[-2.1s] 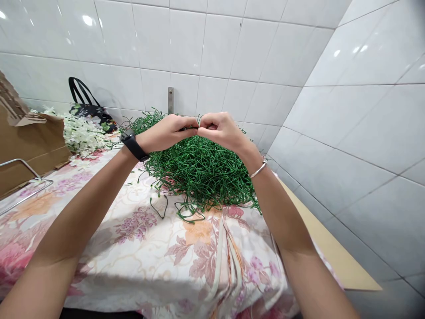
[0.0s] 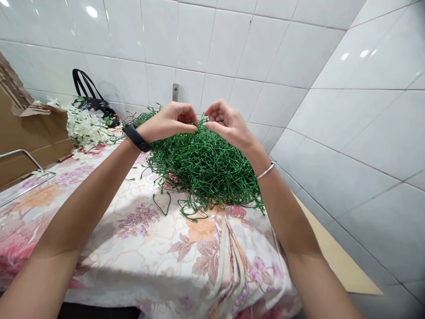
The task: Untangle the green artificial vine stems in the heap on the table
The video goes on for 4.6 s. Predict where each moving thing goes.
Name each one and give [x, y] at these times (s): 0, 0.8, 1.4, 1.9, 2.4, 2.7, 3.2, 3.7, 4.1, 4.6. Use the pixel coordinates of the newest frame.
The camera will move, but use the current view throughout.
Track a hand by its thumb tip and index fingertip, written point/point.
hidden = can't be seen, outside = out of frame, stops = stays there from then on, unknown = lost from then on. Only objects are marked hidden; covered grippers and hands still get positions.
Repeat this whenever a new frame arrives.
green artificial vine stem: [199, 121] [203, 126] [205, 134] [203, 135] [197, 130] [198, 124] [200, 123] [204, 121] [207, 120] [205, 124]
left hand: [198, 130]/[197, 126] [201, 131]/[200, 130] [202, 137]/[207, 137] [198, 143]/[202, 142] [192, 129]/[197, 133] [197, 127]/[191, 133] [198, 123]/[198, 136] [201, 121]/[202, 126] [205, 121]/[204, 124] [201, 130]/[202, 127]
right hand: [206, 123]/[205, 117] [209, 128]/[206, 126] [215, 134]/[206, 135] [216, 136]/[202, 140] [208, 137]/[201, 140] [206, 136]/[199, 135] [206, 123]/[203, 131] [208, 123]/[205, 128] [210, 120]/[213, 131] [207, 125]/[209, 134]

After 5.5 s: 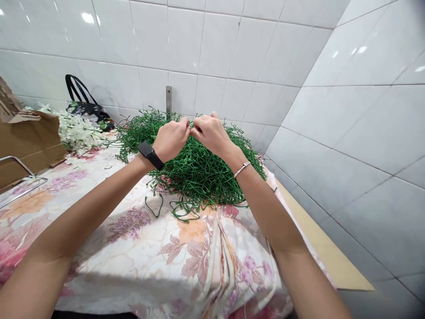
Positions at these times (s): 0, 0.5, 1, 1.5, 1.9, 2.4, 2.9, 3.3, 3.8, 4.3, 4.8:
green artificial vine stem: [191, 126] [189, 125] [160, 114] [185, 117] [191, 121] [192, 118] [195, 122] [194, 122] [192, 122] [193, 122] [191, 124]
left hand: [189, 127]/[187, 129] [187, 125]/[185, 128] [162, 107]/[169, 113] [183, 124]/[193, 100] [194, 128]/[199, 104] [198, 124]/[192, 125] [196, 128]/[196, 128] [197, 129]/[193, 128] [198, 131]/[195, 128] [193, 130]/[195, 130] [193, 130]/[188, 136]
right hand: [192, 126]/[200, 133] [187, 124]/[192, 129] [220, 123]/[219, 130] [199, 120]/[198, 127] [195, 126]/[199, 131] [201, 118]/[201, 123] [202, 125]/[204, 128] [202, 124]/[203, 125] [199, 125]/[196, 122] [201, 121]/[195, 123] [196, 127]/[194, 127]

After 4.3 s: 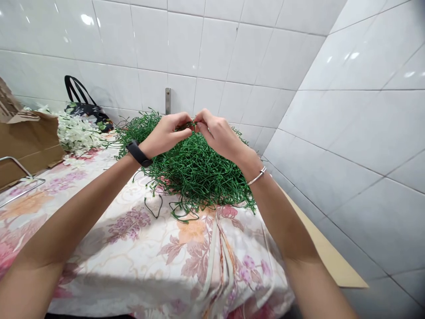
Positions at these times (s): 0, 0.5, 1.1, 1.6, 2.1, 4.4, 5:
green artificial vine stem: [193, 124] [190, 127] [192, 132] [195, 134] [194, 136] hidden hidden
left hand: [192, 132]/[194, 132] [192, 132]/[187, 137] [194, 129]/[189, 144] [194, 128]/[182, 142] [195, 132]/[177, 143] unknown
right hand: [200, 124]/[195, 125] [195, 130]/[193, 129] [193, 133]/[198, 141] [200, 115]/[202, 133] [198, 118]/[203, 136] [140, 189]/[135, 181] [106, 251]/[113, 222]

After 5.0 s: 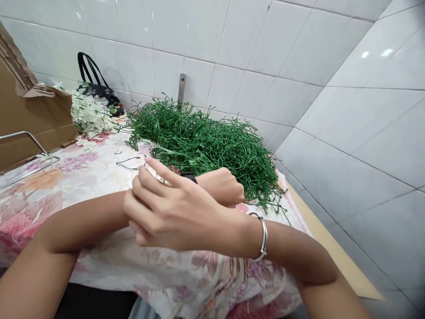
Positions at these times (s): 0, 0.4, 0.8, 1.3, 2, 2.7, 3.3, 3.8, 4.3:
green artificial vine stem: hidden hidden [211, 117] [214, 116] [218, 105] [219, 113] [218, 112] [216, 115] [215, 124]
left hand: [238, 194]/[226, 195] [235, 173]/[231, 168] [220, 135]/[213, 121] [219, 133]/[216, 119] [216, 111]/[215, 112] [217, 116]/[216, 115] [218, 115]/[209, 118] [216, 117]/[207, 123] [213, 127]/[211, 131]
right hand: [127, 237]/[131, 207] [224, 106]/[199, 109] [233, 102]/[227, 108] [217, 121]/[216, 126] [225, 110]/[222, 113] [223, 115]/[223, 118] [221, 115]/[220, 121] [220, 118]/[220, 128] [221, 119]/[221, 133]

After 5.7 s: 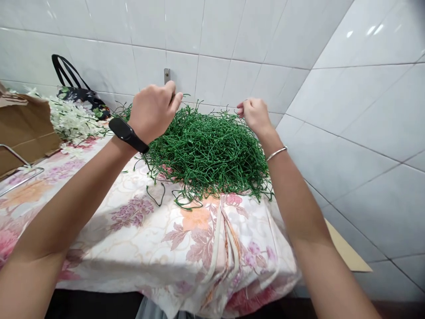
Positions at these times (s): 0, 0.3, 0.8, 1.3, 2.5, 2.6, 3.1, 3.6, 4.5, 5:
green artificial vine stem: [179, 97] [176, 97] [185, 102] [202, 102] [198, 102] [197, 102] [197, 104] [200, 113] [198, 113] [202, 117]
left hand: [185, 94]/[175, 104] [173, 90]/[176, 111] [185, 104]/[188, 112] [201, 112]/[207, 107] [198, 110]/[195, 112] [198, 110]/[195, 112] [200, 110]/[196, 113] [199, 118]/[193, 124] [198, 118]/[196, 121] [196, 122]/[195, 126]
right hand: [245, 98]/[234, 109] [218, 111]/[211, 103] [208, 110]/[203, 110] unknown

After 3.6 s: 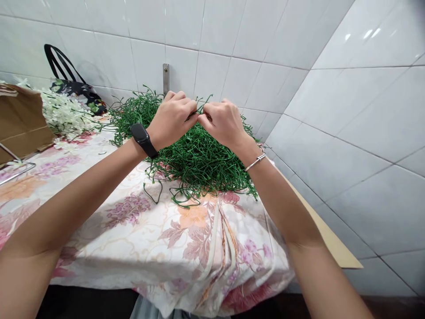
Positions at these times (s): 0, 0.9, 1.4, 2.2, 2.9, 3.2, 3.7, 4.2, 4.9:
green artificial vine stem: [199, 109] [198, 109] [202, 113] [199, 102] [196, 105] [200, 107] [203, 103] [205, 105] [210, 102]
left hand: [198, 114]/[192, 120] [197, 114]/[195, 117] [195, 118]/[194, 122] [197, 116]/[200, 114] [198, 108]/[192, 118] [203, 112]/[198, 124] [203, 108]/[199, 121] [204, 111]/[200, 121] [209, 107]/[205, 123]
right hand: [201, 112]/[204, 121] [199, 113]/[201, 117] [201, 116]/[204, 121] [204, 108]/[204, 114] [202, 103]/[205, 116] [209, 101]/[210, 113] [210, 98]/[210, 109] [212, 99]/[211, 109] [216, 91]/[214, 100]

